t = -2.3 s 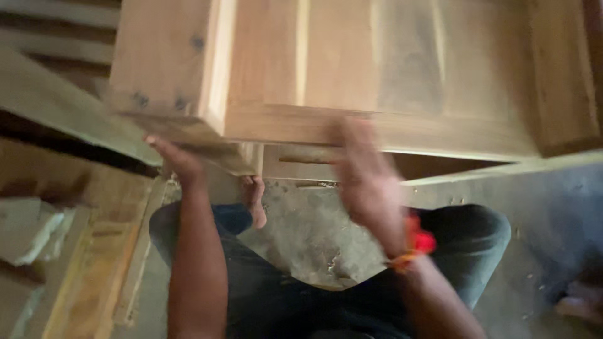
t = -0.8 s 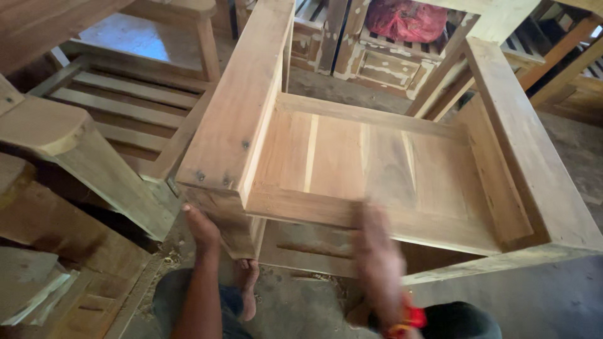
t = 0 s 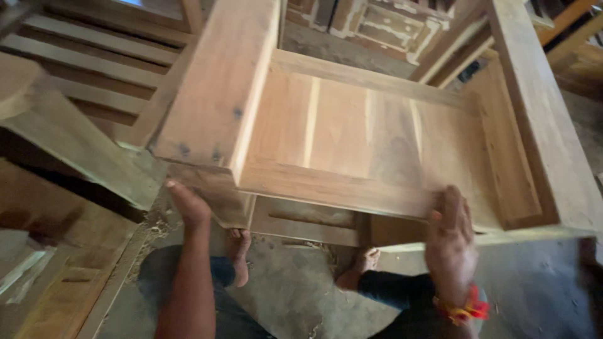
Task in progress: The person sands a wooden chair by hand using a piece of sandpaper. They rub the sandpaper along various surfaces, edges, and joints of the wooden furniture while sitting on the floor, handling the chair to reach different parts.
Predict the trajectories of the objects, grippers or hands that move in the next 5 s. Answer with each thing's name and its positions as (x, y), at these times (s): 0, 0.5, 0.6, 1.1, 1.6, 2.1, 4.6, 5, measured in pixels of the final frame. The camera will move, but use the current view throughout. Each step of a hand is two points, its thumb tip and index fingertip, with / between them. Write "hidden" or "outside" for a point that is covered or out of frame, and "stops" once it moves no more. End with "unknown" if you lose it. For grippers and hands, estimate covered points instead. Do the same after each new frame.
folded brown sandpaper: (451, 207) (332, 203) (365, 206) (418, 212) (491, 221) (488, 223) (498, 218) (498, 218)
left hand: (173, 185)/(182, 172) (161, 186)/(173, 157) (158, 188)/(164, 162) (151, 190)/(149, 176) (151, 190)/(153, 170) (150, 193)/(155, 167) unknown
right hand: (428, 211)/(444, 186) (325, 219)/(334, 187) (358, 226)/(365, 195) (403, 220)/(417, 195) (473, 221)/(480, 200) (478, 227)/(487, 201) (477, 225)/(494, 201) (478, 229)/(494, 204)

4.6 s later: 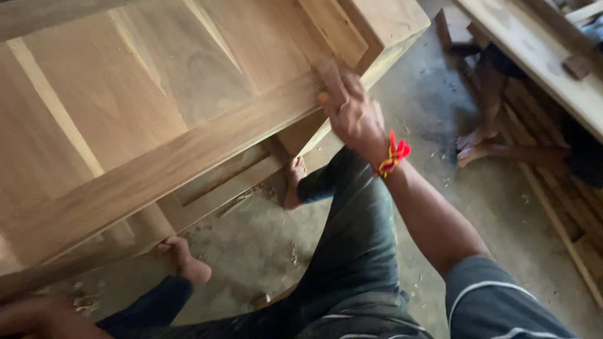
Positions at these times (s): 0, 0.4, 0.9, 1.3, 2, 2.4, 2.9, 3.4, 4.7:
folded brown sandpaper: (333, 83) (332, 83) (328, 101) (334, 80) (325, 76) (318, 87) (327, 73) (309, 102) (327, 90)
right hand: (321, 103)/(320, 68) (324, 106)/(321, 71) (321, 111)/(315, 76) (323, 99)/(321, 63) (318, 97)/(314, 60) (315, 100)/(311, 62) (316, 92)/(312, 56) (307, 113)/(300, 77) (316, 110)/(311, 72)

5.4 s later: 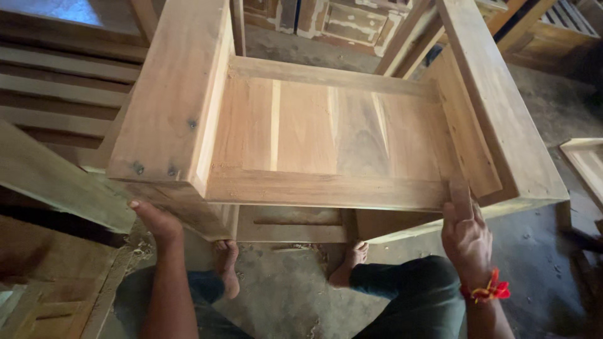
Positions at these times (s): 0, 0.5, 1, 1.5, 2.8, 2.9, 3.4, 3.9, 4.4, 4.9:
folded brown sandpaper: (461, 199) (458, 201) (448, 204) (316, 204) (459, 203) (439, 200) (420, 200) (386, 211) (446, 204) (440, 204)
left hand: (131, 202)/(135, 177) (129, 208)/(131, 192) (131, 205)/(137, 185) (130, 208)/(131, 192) (123, 215)/(119, 198) stops
right hand: (445, 207)/(453, 180) (442, 208)/(448, 183) (435, 209)/(437, 187) (314, 218)/(316, 189) (441, 207)/(448, 183) (424, 205)/(432, 182) (415, 209)/(420, 185) (381, 217)/(389, 192) (434, 209)/(447, 186) (431, 208)/(439, 184)

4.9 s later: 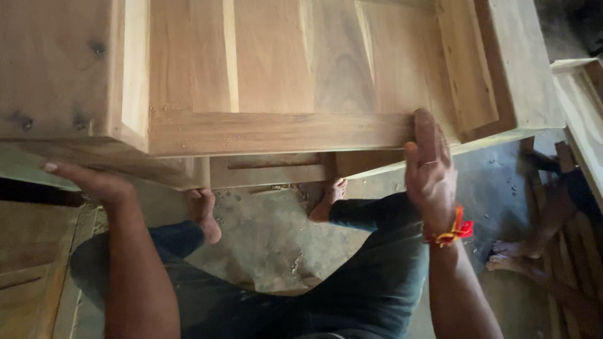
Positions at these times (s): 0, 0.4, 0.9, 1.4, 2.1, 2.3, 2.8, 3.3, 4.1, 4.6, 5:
folded brown sandpaper: (425, 137) (396, 135) (300, 144) (267, 148) (333, 144) (269, 144) (262, 140) (279, 141) (355, 146) (209, 144) (386, 146)
left hand: (53, 175)/(48, 160) (53, 172)/(55, 153) (61, 165)/(68, 131) (77, 163)/(81, 139) (73, 163)/(79, 137) (68, 164)/(77, 134) (65, 164)/(70, 131) (59, 166)/(66, 134) (64, 168)/(69, 138) (59, 170)/(67, 137) (82, 164)/(77, 151)
right hand: (415, 142)/(426, 113) (378, 141)/(392, 113) (295, 167)/(296, 130) (265, 169)/(258, 135) (324, 152)/(319, 116) (263, 163)/(258, 126) (266, 158)/(257, 124) (275, 157)/(272, 120) (335, 154)/(343, 120) (214, 164)/(208, 119) (374, 156)/(379, 122)

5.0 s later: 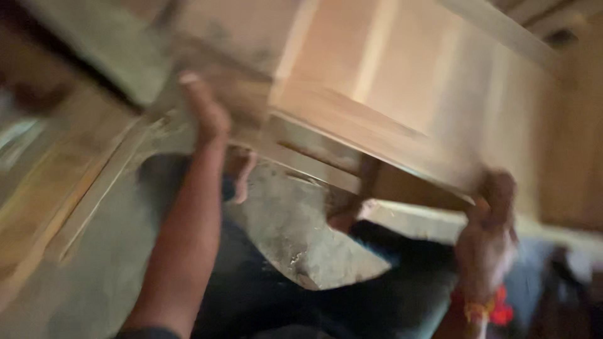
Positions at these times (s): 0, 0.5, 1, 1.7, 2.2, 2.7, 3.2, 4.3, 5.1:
folded brown sandpaper: (497, 196) (319, 115) (468, 177) (370, 149) (315, 113) (312, 103) (303, 101) (320, 104) (309, 110)
left hand: (190, 79)/(186, 66) (188, 74)/(206, 49) (191, 78)/(204, 55) (192, 76)/(198, 55) (187, 73)/(205, 47) (183, 76)/(200, 46) (183, 78)/(196, 50) (184, 76)/(206, 50) (185, 74)/(206, 50)
right hand: (479, 199)/(501, 170) (315, 130)/(328, 91) (450, 182)/(467, 153) (355, 160)/(359, 129) (316, 138)/(313, 101) (308, 123)/(321, 82) (300, 115)/(312, 72) (311, 123)/(331, 83) (302, 132)/(316, 89)

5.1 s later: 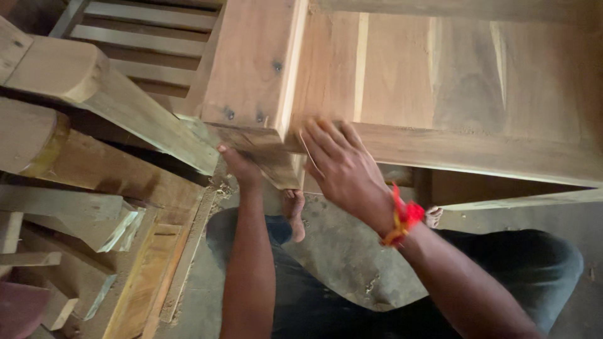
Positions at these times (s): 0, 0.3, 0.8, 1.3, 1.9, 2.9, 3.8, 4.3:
folded brown sandpaper: (304, 144) (337, 139) (309, 143) (312, 147) (314, 130) (364, 84) (323, 107) (314, 106)
right hand: (305, 163)/(305, 127) (330, 161)/(326, 120) (307, 164)/(295, 127) (313, 166)/(297, 135) (310, 155)/(296, 116) (348, 95)/(350, 65) (322, 123)/(310, 99) (314, 120)/(307, 91)

